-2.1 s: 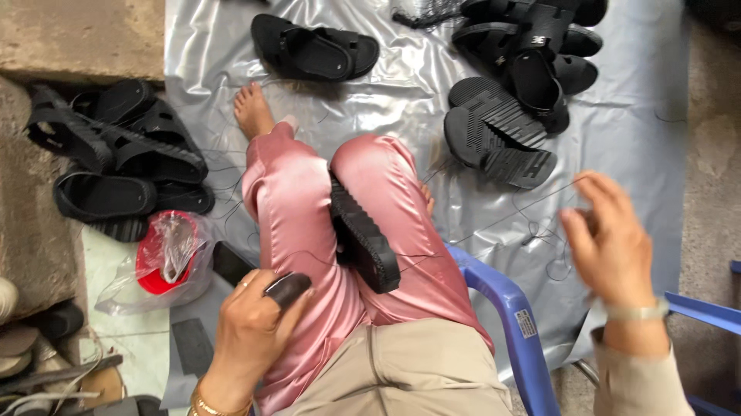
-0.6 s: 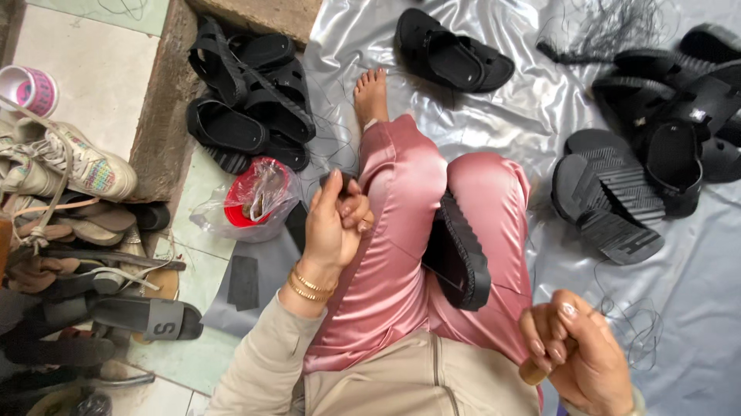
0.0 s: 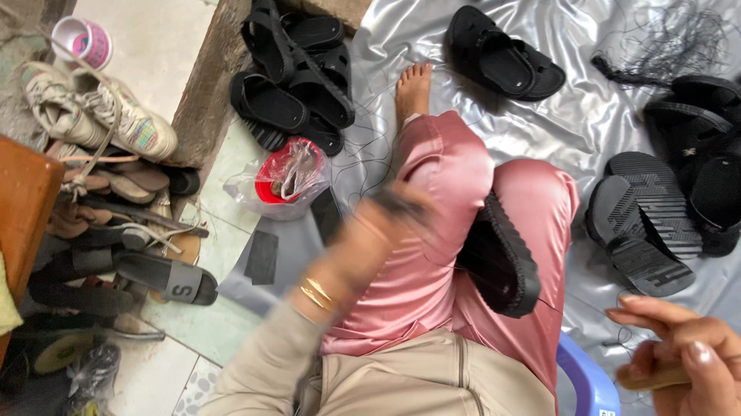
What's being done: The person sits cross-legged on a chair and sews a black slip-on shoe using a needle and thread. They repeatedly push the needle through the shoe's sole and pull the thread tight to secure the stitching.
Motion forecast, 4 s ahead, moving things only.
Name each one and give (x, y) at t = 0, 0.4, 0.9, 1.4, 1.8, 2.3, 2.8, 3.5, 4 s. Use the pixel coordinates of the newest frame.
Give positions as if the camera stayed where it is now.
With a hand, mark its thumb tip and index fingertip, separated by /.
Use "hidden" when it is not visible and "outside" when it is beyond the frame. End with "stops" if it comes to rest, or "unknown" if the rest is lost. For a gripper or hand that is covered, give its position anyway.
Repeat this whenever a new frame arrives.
black slip-on sandal: (501, 257) (501, 257) (502, 254) (504, 246) (518, 252) (511, 256) (507, 255) (505, 256) (497, 261)
wooden-handled sewing awl: (654, 377) (576, 279) (537, 290) (538, 287) (562, 286) (562, 321) (555, 320) (560, 318) (536, 335)
black sewing thread: (556, 310) (432, 263) (418, 270) (461, 286) (436, 268) (408, 240) (408, 240) (408, 240) (432, 280)
left hand: (407, 202)/(432, 206) (422, 270)/(406, 227) (368, 231)/(361, 223) (458, 315)/(452, 263) (407, 260)/(394, 245) (511, 333)/(524, 258) (515, 324)/(526, 262) (518, 318)/(533, 263) (482, 357)/(492, 319)
right hand: (693, 343)/(669, 365) (538, 261)/(548, 238) (514, 281)/(520, 258) (502, 287)/(519, 250) (529, 286)/(539, 259) (581, 366)/(562, 308) (576, 365)/(553, 304) (579, 347)/(558, 304) (551, 356)/(546, 336)

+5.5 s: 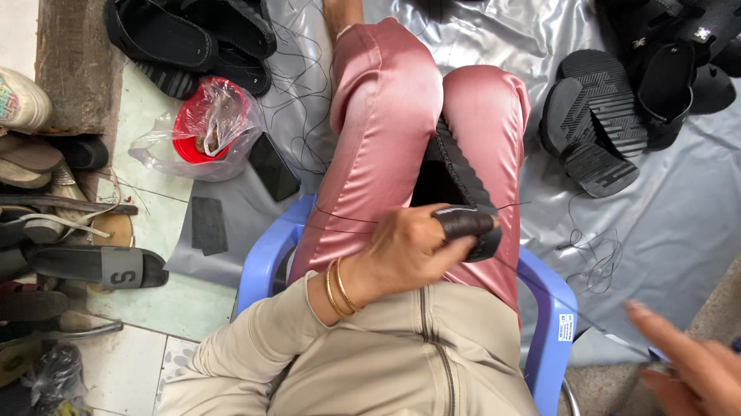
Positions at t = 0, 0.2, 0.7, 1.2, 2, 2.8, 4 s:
black slip-on sandal: (455, 191) (457, 193) (457, 193) (457, 193) (457, 193) (448, 178) (463, 141)
wooden-handled sewing awl: (660, 356) (569, 331) (518, 323) (563, 310) (655, 284) (486, 217) (526, 249)
black sewing thread: (515, 272) (487, 261) (446, 228) (510, 255) (456, 223) (358, 222) (350, 186)
left hand: (470, 239)/(480, 226) (419, 162)/(358, 105) (494, 324)/(517, 285) (376, 286)/(352, 282) (327, 92)/(346, 112) (260, 158)/(245, 136) (471, 262)/(484, 185)
right hand: (653, 378)/(633, 309) (574, 335)/(548, 322) (514, 304)/(486, 275) unknown

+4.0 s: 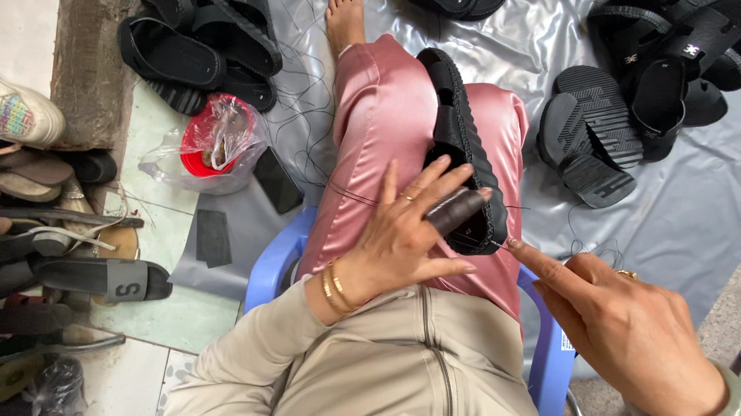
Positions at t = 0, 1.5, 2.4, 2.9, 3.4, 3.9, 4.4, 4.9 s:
wooden-handled sewing awl: (523, 257) (521, 253) (511, 263) (568, 346) (522, 307) (537, 293) (513, 321) (531, 314)
black sewing thread: (353, 196) (457, 253) (374, 224) (498, 298) (472, 269) (463, 238) (457, 238) (446, 261)
left hand: (471, 270)/(481, 195) (440, 270)/(413, 259) (462, 276)/(488, 228) (442, 216)/(471, 205) (433, 245)/(456, 218) (494, 305)/(511, 271) (496, 308)/(512, 275) (385, 286)/(386, 291)
right hand: (542, 292)/(521, 241) (515, 250)/(531, 248) (533, 293)/(505, 243) (562, 352)/(541, 328) (486, 291)/(501, 270) (519, 304)/(504, 267) (522, 312)/(482, 274) unknown

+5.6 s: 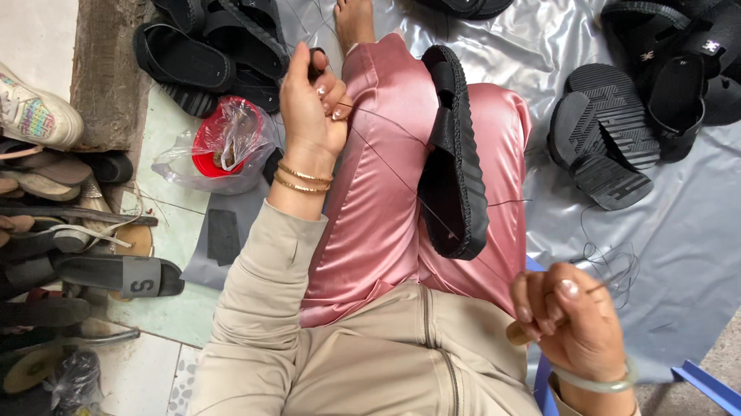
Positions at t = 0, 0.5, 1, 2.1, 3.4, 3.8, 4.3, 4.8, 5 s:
wooden-handled sewing awl: (553, 312) (565, 300) (579, 295) (505, 256) (497, 266) (486, 259) (538, 294) (550, 319) (533, 290)
black sewing thread: (440, 224) (439, 225) (497, 253) (361, 244) (366, 223) (366, 225) (509, 273) (480, 276) (442, 234)
left hand: (302, 44)/(322, 64) (312, 43)/(333, 65) (398, 147)/(394, 138) (471, 271)/(455, 213) (425, 266)/(408, 272) (451, 251)/(460, 232) (468, 265)/(466, 238) (400, 177)/(426, 166) (377, 167)/(367, 136)
right hand: (561, 284)/(558, 316) (578, 271)/(561, 299) (602, 270)/(578, 295) (544, 297)/(513, 249) (503, 281)/(507, 273) (499, 274)/(487, 245) (549, 314)/(524, 258) (529, 329)/(524, 325) (505, 294)/(514, 272)

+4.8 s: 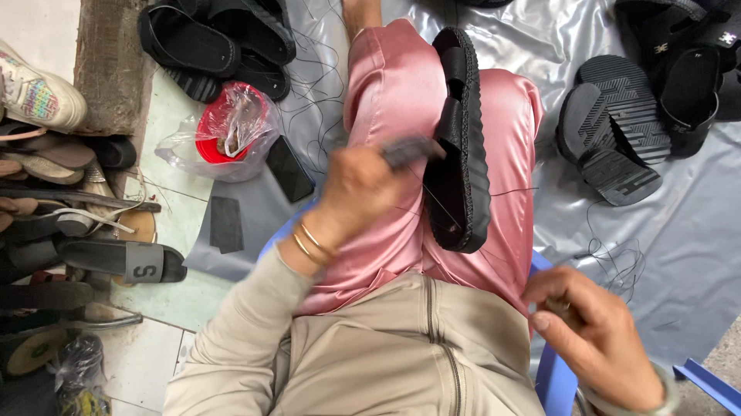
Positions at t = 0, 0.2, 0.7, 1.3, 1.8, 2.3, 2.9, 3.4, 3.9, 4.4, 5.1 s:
wooden-handled sewing awl: (558, 305) (541, 276) (513, 293) (530, 280) (545, 269) (646, 267) (502, 235) (504, 242) (477, 249) (479, 246) (581, 313)
black sewing thread: (486, 260) (448, 218) (445, 230) (512, 237) (445, 202) (530, 202) (423, 214) (371, 189) (351, 202) (375, 212) (502, 268)
left hand: (406, 159)/(434, 147) (384, 147)/(374, 114) (468, 289)/(456, 290) (372, 268)/(350, 270) (330, 42)/(359, 42) (490, 252)/(465, 228) (403, 204)/(381, 168) (469, 255)/(445, 216) (439, 246)/(419, 223) (447, 243)/(458, 207) (449, 236)/(458, 228)
right hand: (536, 315)/(530, 311) (511, 280)/(521, 259) (514, 266)/(486, 253) (713, 230)/(715, 223) (551, 257)/(560, 269) (591, 236)/(578, 249) (533, 274)/(505, 223) (542, 276)/(498, 234) (487, 271)/(483, 245) (491, 260)/(481, 228) (590, 336)/(567, 296)

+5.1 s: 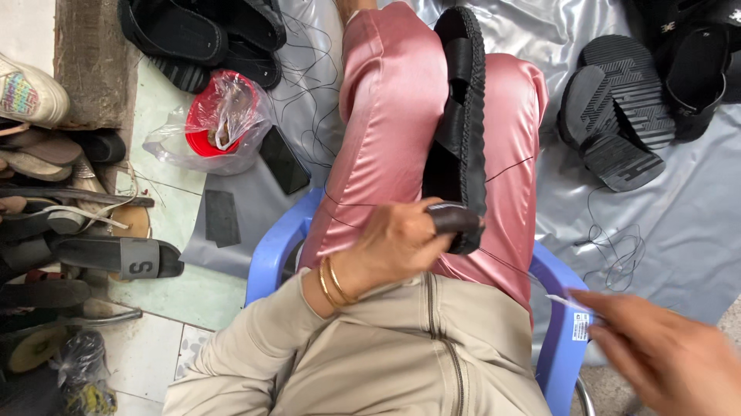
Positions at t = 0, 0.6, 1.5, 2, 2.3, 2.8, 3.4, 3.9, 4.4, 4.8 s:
black slip-on sandal: (456, 132) (459, 138) (459, 138) (459, 138) (459, 138) (451, 147) (503, 107) (483, 107) stops
wooden-handled sewing awl: (585, 312) (528, 265) (555, 257) (613, 286) (706, 285) (475, 199) (535, 170) (505, 236) (508, 234) (498, 224)
black sewing thread: (504, 263) (484, 244) (487, 238) (506, 252) (521, 237) (324, 203) (365, 222) (435, 218) (358, 205) (350, 199)
left hand: (448, 234)/(457, 225) (434, 257)/(441, 246) (351, 97)/(356, 121) (397, 127)/(400, 148) (303, 179)/(320, 161) (428, 238)/(398, 208) (501, 248)/(465, 237) (434, 230)/(423, 189) (470, 246)/(462, 200) (469, 234)/(463, 195)
right hand: (594, 335)/(571, 294) (506, 259)/(493, 261) (514, 248)/(506, 254) (608, 266)/(591, 295) (685, 251)/(646, 262) (450, 201)/(469, 131) (497, 172)/(527, 112) (537, 268)/(509, 222) (554, 264)/(509, 223) (515, 246)/(501, 221)

